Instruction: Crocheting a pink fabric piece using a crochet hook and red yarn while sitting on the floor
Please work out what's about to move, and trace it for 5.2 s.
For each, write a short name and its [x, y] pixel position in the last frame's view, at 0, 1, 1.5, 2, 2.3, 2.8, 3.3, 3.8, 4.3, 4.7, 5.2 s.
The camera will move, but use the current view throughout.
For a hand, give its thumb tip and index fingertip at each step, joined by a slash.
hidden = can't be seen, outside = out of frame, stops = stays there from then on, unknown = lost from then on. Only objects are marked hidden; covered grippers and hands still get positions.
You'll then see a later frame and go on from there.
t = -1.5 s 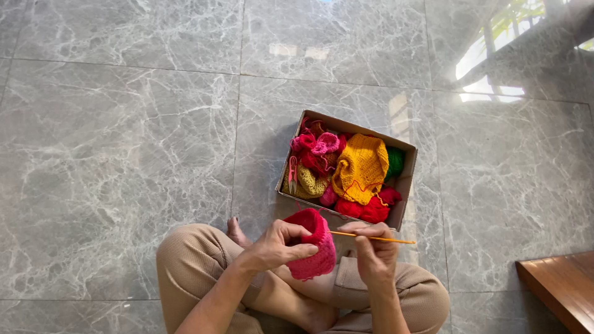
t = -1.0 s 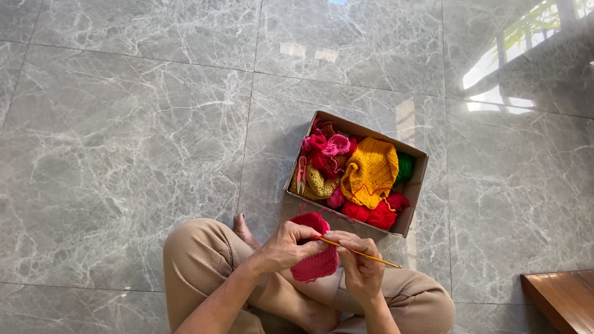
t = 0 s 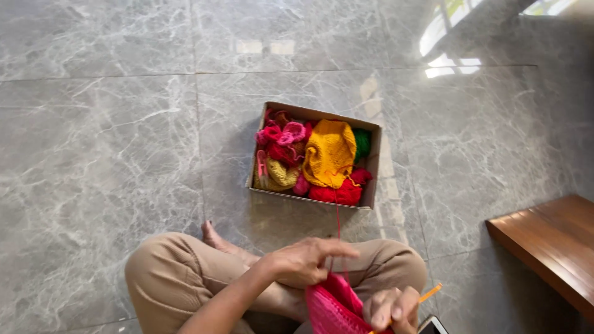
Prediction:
pink crocheted piece: [334, 306] [382, 271] [404, 248] [354, 236] [317, 265] [305, 259] [310, 239] [353, 267] [315, 261] [305, 275] [298, 296]
orange crochet hook: [408, 307] [448, 246] [489, 233] [423, 198] [337, 218] [325, 224] [340, 200] [413, 232] [336, 222] [334, 228] [318, 238]
cardboard box of yarn: [316, 156] [316, 156] [316, 156] [316, 156] [316, 156] [305, 160] [252, 88] [208, 96] stops
red yarn strand: [339, 227] [357, 222] [261, 152] [134, 58] [215, 157] [196, 168] [196, 168] [241, 216] [257, 172] [252, 160] [252, 160]
left hand: [316, 265]/[350, 255] [264, 95]/[269, 102] unknown
right hand: [402, 318]/[403, 316] [447, 256]/[441, 250] [510, 233]/[500, 230] [404, 205]/[413, 199] [328, 225]/[328, 220] [320, 234]/[320, 230] [331, 202]/[332, 200] [409, 236]/[407, 233] [326, 230]/[327, 225] [327, 236]/[328, 232] [300, 252]/[300, 245]

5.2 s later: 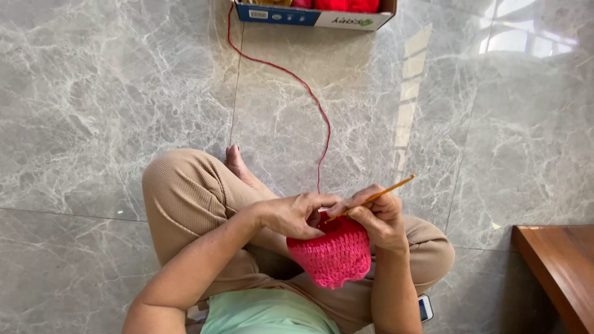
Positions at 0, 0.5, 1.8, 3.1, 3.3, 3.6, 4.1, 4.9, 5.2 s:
pink crocheted piece: [331, 252] [326, 238] [325, 245] [324, 228] [322, 219] [320, 238] [314, 236] [309, 232] [310, 233]
orange crochet hook: [368, 199] [372, 213] [374, 199] [387, 209] [359, 225] [376, 211] [371, 199] [374, 213] [357, 215]
red yarn strand: [308, 90] [308, 90] [280, 107] [274, 113] [274, 109] [270, 107] [273, 99] [274, 103] [275, 106]
left hand: [328, 234]/[332, 219] [305, 228]/[295, 232] [319, 203]/[328, 200] [329, 216]/[324, 138] [327, 214]/[310, 139] [327, 220]/[324, 150] [316, 219]/[328, 155] [311, 205]/[327, 166] [326, 212]/[324, 159]
right hand: [344, 211]/[345, 202] [357, 222]/[355, 219] [365, 204]/[366, 199] [359, 206]/[364, 203] [345, 207]/[346, 202] [359, 211]/[363, 204] [360, 203]/[359, 200] [359, 214]/[359, 210] [342, 213]/[344, 207]

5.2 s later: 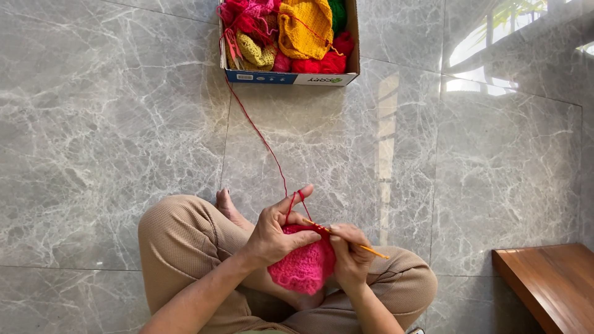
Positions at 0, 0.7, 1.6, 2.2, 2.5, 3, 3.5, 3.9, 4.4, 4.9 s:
pink crocheted piece: [302, 260] [295, 258] [294, 262] [293, 272] [294, 275] [311, 268] [306, 251] [305, 265] [304, 248] [303, 258]
orange crochet hook: [346, 239] [361, 246] [357, 259] [360, 257] [358, 248] [351, 227] [337, 244] [353, 230] [335, 262] [364, 242]
left hand: [316, 238]/[311, 188] [303, 238]/[319, 201] [298, 238]/[318, 205] [304, 244]/[318, 218] [293, 245]/[303, 231] [302, 233]/[291, 166] [318, 243]/[293, 171] [305, 246]/[313, 185] [307, 236]/[305, 180] [304, 233]/[311, 193]
right hand: [332, 238]/[334, 232] [350, 245]/[347, 239] [339, 248]/[337, 244] [344, 253]/[340, 247] [350, 249]/[346, 246] [350, 229]/[344, 226] [329, 236]/[328, 231] [355, 233]/[346, 231] [322, 241]/[323, 239] [357, 241]/[353, 238]

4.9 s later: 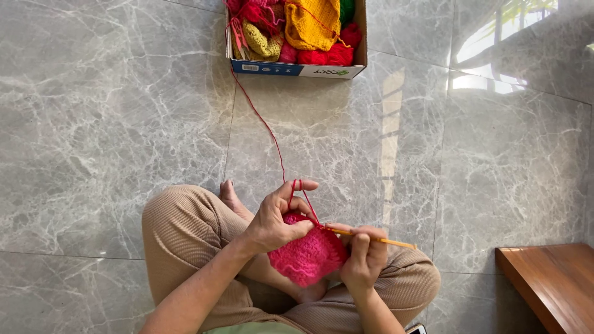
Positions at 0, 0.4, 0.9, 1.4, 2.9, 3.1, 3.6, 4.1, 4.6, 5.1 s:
pink crocheted piece: [306, 251] [308, 255] [304, 254] [307, 237] [314, 248] [314, 229] [311, 255] [308, 242] [309, 245] [315, 224]
orange crochet hook: [368, 237] [344, 236] [373, 249] [329, 240] [353, 231] [334, 224] [357, 218] [330, 239] [364, 226] [330, 233]
red yarn strand: [268, 128] [265, 129] [280, 127] [263, 131] [265, 128] [266, 126] [265, 129] stops
left hand: [308, 227]/[316, 186] [323, 232]/[303, 174] [314, 237]/[323, 184] [320, 234]/[321, 218] [314, 232]/[307, 168] [316, 222]/[304, 167] [309, 231]/[318, 183] [315, 230]/[317, 182] [313, 226]/[320, 190] [318, 230]/[315, 180]
right hand: [362, 235]/[357, 233] [331, 230]/[331, 223] [363, 247]/[360, 239] [318, 233]/[319, 230] [333, 228]/[332, 216] [328, 221]/[324, 208] [363, 218]/[352, 217] [319, 232]/[320, 228] [367, 231]/[358, 225] [319, 228]/[320, 223]

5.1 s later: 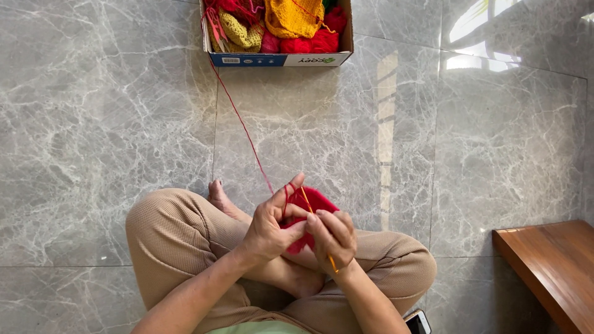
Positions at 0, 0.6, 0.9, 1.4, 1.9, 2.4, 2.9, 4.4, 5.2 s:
pink crocheted piece: [304, 221] [299, 252] [307, 225] [288, 253] [297, 252] [314, 271] [326, 253] [303, 256] [300, 252]
orange crochet hook: [319, 229] [351, 229] [325, 230] [349, 245] [339, 218] [349, 228] [364, 224] [353, 224] [359, 225]
red yarn strand: [245, 128] [244, 129] [252, 131] [243, 128] [248, 130] [237, 131] [254, 131] [273, 128] [276, 126]
left hand: [308, 226]/[302, 177] [302, 230]/[309, 188] [310, 228]/[304, 179] [287, 229]/[308, 188] [303, 231]/[317, 187] [290, 246]/[298, 184] [271, 213]/[270, 229] [295, 237]/[297, 177] [304, 238]/[297, 169]
right hand: [309, 225]/[309, 220] [345, 232]/[338, 227] [314, 227]/[313, 219] [342, 244]/[337, 235] [342, 220]/[332, 218] [353, 225]/[347, 226] [369, 224]/[360, 224] [353, 225]/[345, 223] [363, 229]/[353, 225]

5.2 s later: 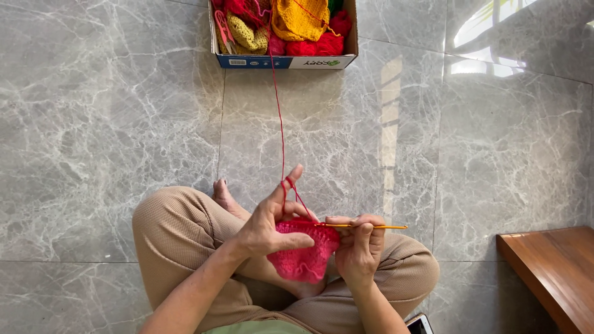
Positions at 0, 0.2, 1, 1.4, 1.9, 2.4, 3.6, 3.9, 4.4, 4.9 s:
pink crocheted piece: [303, 250] [300, 252] [287, 248] [299, 233] [282, 252] [273, 255] [307, 247] [319, 245] [317, 249] [309, 246]
orange crochet hook: [363, 225] [347, 226] [356, 240] [330, 219] [335, 247] [346, 238] [343, 214] [360, 215] [349, 220] [345, 221]
left hand: [307, 237]/[301, 168] [311, 229]/[297, 166] [295, 226]/[305, 179] [302, 220]/[289, 169] [291, 237]/[307, 181] [278, 240]/[308, 209] [305, 227]/[311, 190] [295, 233]/[289, 235] [300, 211]/[278, 155] [311, 228]/[290, 164]
right hand: [367, 229]/[357, 225] [351, 230]/[341, 225] [350, 237]/[346, 231] [321, 219]/[317, 213] [325, 245]/[323, 236] [348, 240]/[339, 236] [345, 218]/[340, 210] [366, 218]/[360, 208] [350, 221]/[344, 216] [343, 225]/[341, 219]

